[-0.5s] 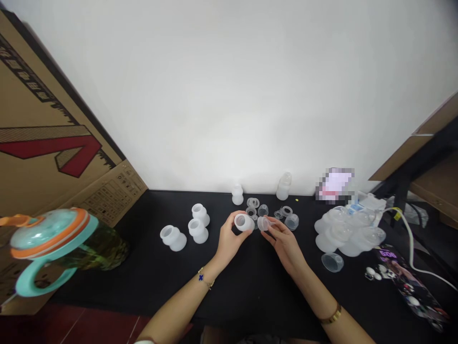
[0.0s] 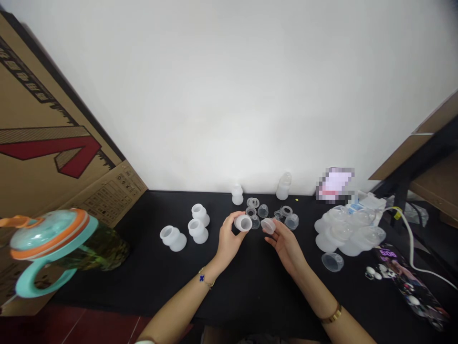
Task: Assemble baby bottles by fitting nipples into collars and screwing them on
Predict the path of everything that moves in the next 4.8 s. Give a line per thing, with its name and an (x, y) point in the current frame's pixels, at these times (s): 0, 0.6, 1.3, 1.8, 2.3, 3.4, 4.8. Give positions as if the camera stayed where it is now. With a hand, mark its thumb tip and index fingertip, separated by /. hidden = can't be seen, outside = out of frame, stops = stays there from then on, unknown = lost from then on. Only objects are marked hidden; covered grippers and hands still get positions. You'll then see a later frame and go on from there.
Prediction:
frosted baby bottle body: (243, 224) (246, 226) (249, 226) stops
left hand: (246, 227)/(245, 215) (245, 229)/(250, 214) (247, 231)/(251, 218) stops

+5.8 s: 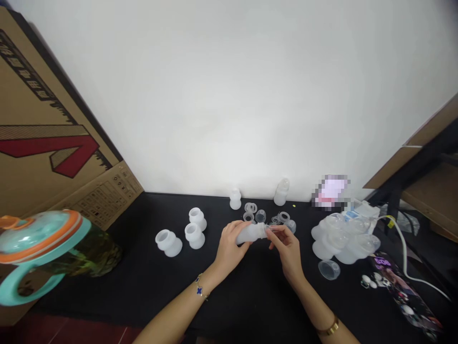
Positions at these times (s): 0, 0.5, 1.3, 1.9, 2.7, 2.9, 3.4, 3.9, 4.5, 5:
right hand: (268, 231)/(270, 231) (267, 232)/(268, 228) (268, 229)/(270, 227) (269, 230)/(267, 227) (269, 228)/(269, 227) (271, 229)/(269, 219) (270, 232)/(269, 225) (269, 231)/(269, 227) (269, 229)/(271, 234) (272, 231)/(271, 220)

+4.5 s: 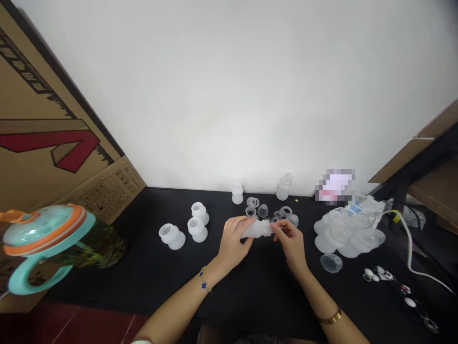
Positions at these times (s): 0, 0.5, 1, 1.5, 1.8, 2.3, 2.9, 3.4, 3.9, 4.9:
right hand: (272, 223)/(273, 228) (274, 225)/(273, 214) (271, 227)/(270, 220) (271, 225)/(271, 223) (271, 225)/(273, 226) (272, 223)/(277, 236) (274, 221)/(282, 242) (275, 221)/(282, 243) (278, 220)/(282, 246) (272, 224)/(269, 221)

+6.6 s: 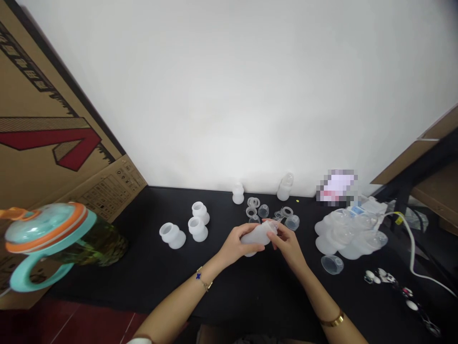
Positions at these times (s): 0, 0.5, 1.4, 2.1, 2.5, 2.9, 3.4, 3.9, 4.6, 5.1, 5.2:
frosted baby bottle body: (255, 236) (256, 236) (256, 235) (257, 238) (258, 239) (258, 238) (250, 232) (248, 231) (245, 228) stops
collar with clear nipple: (271, 227) (271, 228) (270, 229) (271, 231) (272, 232) (272, 230) (252, 214) (252, 214) (247, 209) stops
left hand: (267, 247)/(264, 227) (267, 247)/(264, 226) (265, 246)/(262, 225) (265, 246)/(263, 227) (263, 243)/(263, 226) (266, 246)/(263, 227) (257, 232)/(252, 221) (257, 233)/(248, 220) (252, 225)/(246, 215) stops
right hand: (266, 231)/(262, 222) (265, 232)/(262, 223) (263, 232)/(263, 227) (265, 233)/(265, 230) (265, 234)/(269, 241) (265, 235)/(265, 229) (254, 240)/(252, 228) (253, 240)/(250, 231) (256, 237)/(253, 217) (257, 234)/(257, 222) (258, 233)/(258, 222)

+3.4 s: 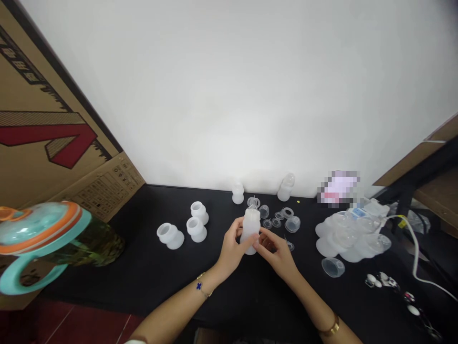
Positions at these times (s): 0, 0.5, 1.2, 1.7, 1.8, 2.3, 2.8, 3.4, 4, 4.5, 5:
collar with clear nipple: (253, 215) (252, 216) (247, 210) (248, 210) (248, 210) (248, 210) (250, 211) (258, 217) (269, 227) stops
clear dome bottle cap: hidden hidden hidden (259, 229) (259, 229) (259, 231) (260, 233) (277, 219) (286, 217) (282, 217) (279, 218)
left hand: (257, 234)/(252, 223) (258, 235)/(248, 221) (252, 227)/(246, 216) (252, 227)/(247, 217) (252, 227)/(247, 217) (252, 227)/(246, 217) (253, 228)/(247, 218) (259, 234)/(253, 221) (263, 245)/(259, 225) stops
right hand: (254, 242)/(252, 229) (253, 242)/(250, 232) (256, 238)/(253, 218) (257, 235)/(257, 223) (258, 235)/(258, 222) (261, 237)/(258, 223) (260, 239)/(258, 224) (282, 217)/(280, 214) (293, 213)/(283, 214) (288, 215)/(286, 214) (281, 220)/(282, 211)

